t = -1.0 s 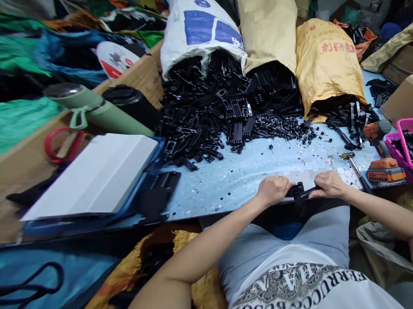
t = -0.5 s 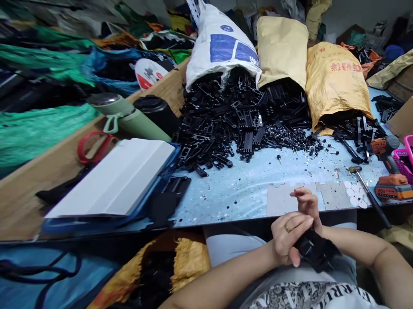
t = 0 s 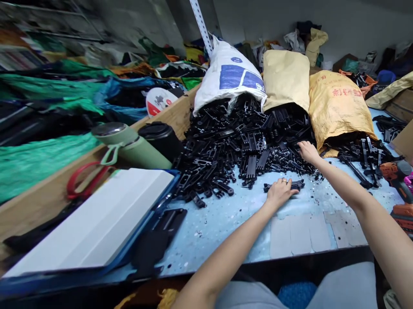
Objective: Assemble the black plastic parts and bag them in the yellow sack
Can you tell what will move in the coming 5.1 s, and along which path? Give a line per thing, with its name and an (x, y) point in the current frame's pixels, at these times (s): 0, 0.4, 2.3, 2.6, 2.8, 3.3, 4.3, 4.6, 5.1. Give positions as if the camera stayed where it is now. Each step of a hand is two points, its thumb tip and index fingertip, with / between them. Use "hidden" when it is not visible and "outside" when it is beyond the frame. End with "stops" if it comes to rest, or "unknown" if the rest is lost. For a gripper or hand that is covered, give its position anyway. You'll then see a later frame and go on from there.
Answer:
black plastic hinged bar assembly: hidden (294, 141) (325, 209) (321, 209) (318, 212) (318, 227) (298, 219) (309, 222) (302, 227)
short black plastic link: hidden (249, 163) hidden hidden (297, 214) (301, 224) (293, 220) hidden hidden
long black plastic strip: hidden hidden hidden hidden hidden hidden hidden (363, 172) (359, 192)
left hand: (298, 194)/(292, 181) (252, 164)/(247, 159) unknown
right hand: (300, 150)/(297, 145) (291, 144)/(291, 144) (309, 209)/(312, 199) (310, 210)/(312, 200) (318, 205)/(315, 197) (315, 218)/(306, 205) (302, 221)/(295, 205) (353, 169)/(352, 162) (353, 190)/(350, 180)

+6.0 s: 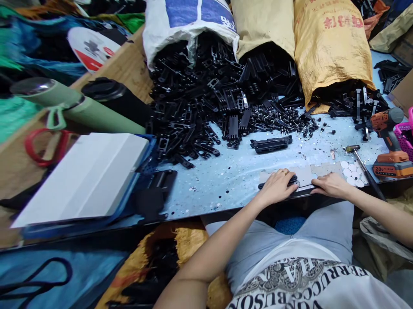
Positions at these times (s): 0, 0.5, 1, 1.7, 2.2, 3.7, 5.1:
black plastic hinged bar assembly: (281, 182) (279, 186) (285, 180) (288, 181) (290, 180) (301, 220) (270, 150)
left hand: (298, 187)/(296, 177) (298, 197)/(294, 182) (289, 119)/(284, 115) (267, 182)/(271, 176) (273, 185)/(275, 177) (277, 233)/(293, 198) unknown
right hand: (313, 193)/(317, 186) (309, 190)/(313, 182) (315, 175)/(316, 170) (314, 144)/(313, 143) (303, 175)/(307, 175) (282, 186)/(274, 173) (292, 102)/(294, 96)

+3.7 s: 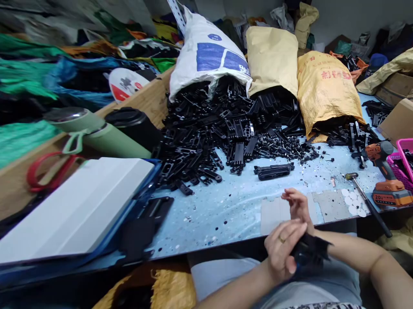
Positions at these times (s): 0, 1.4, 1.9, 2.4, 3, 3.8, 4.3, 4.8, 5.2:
black plastic hinged bar assembly: (310, 252) (275, 176) stops
black plastic hinged bar assembly: hidden (298, 136) (322, 190) (315, 197) (308, 197) (307, 194) (298, 195) (293, 209) (292, 206)
short black plastic link: hidden hidden (275, 172) (283, 182) (295, 197) (297, 197) (293, 196) hidden hidden
right hand: (291, 212)/(282, 198) (297, 132)/(299, 126) (319, 180)/(316, 175) (304, 190)/(298, 180) (302, 203)/(295, 187) (304, 202)/(296, 183) (298, 201)/(294, 182) (304, 159)/(301, 156) (313, 141)/(312, 141)

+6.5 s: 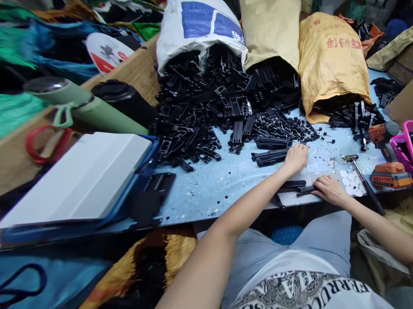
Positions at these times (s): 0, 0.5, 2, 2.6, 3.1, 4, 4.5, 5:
black plastic hinged bar assembly: (292, 185) (292, 185) (294, 185) (295, 183) (314, 233) (271, 166) stops
black plastic hinged bar assembly: hidden hidden hidden hidden hidden (281, 112) (302, 149) (299, 176)
short black plastic link: hidden hidden hidden hidden hidden hidden (238, 161) (276, 189)
left hand: (307, 158)/(307, 152) (290, 153)/(290, 153) (288, 197)/(294, 189) (298, 192)/(294, 182) (294, 253)/(310, 216) (210, 138)/(206, 141) (242, 162)/(242, 153) (273, 191)/(275, 184)
right hand: (311, 194)/(313, 188) (330, 145)/(327, 143) (306, 184)/(304, 185) (312, 191)/(321, 184) (318, 210)/(301, 193) (280, 117)/(283, 110) (299, 153)/(299, 146) (299, 180)/(295, 169)

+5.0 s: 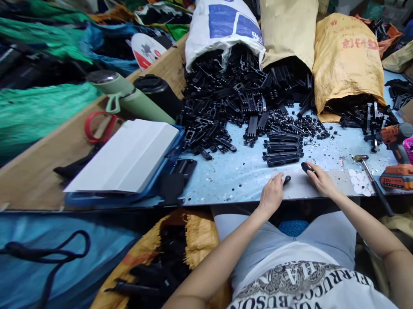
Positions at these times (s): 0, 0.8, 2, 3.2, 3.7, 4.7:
black plastic hinged bar assembly: (308, 169) (306, 177) (303, 195) (295, 180) (290, 184) (302, 179)
short black plastic link: (286, 180) (298, 171) hidden hidden hidden (295, 188)
long black plastic strip: hidden hidden hidden (315, 194) (314, 189) (330, 187)
left hand: (283, 182)/(285, 176) (296, 173)/(300, 164) (296, 189)/(308, 187) (312, 183)/(313, 175) (309, 193)/(306, 180) (303, 150)/(306, 150)
right hand: (308, 173)/(304, 163) (305, 168)/(299, 160) (363, 123)/(363, 118) (321, 197)/(325, 192) (317, 191)/(321, 187) (332, 135)/(330, 132)

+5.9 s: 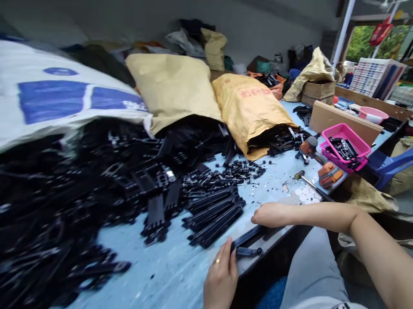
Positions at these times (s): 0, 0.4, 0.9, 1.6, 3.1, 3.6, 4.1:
black plastic hinged bar assembly: (247, 237) (261, 227) (255, 236) (253, 242) hidden hidden outside
left hand: (234, 254)/(232, 238) (261, 241)/(259, 225) (257, 243)/(252, 231) (251, 248)/(247, 239) unknown
right hand: (260, 222)/(260, 225) (270, 233)/(264, 219) (266, 239)/(255, 228) (272, 237)/(272, 223) outside/(301, 306) outside/(304, 304) outside

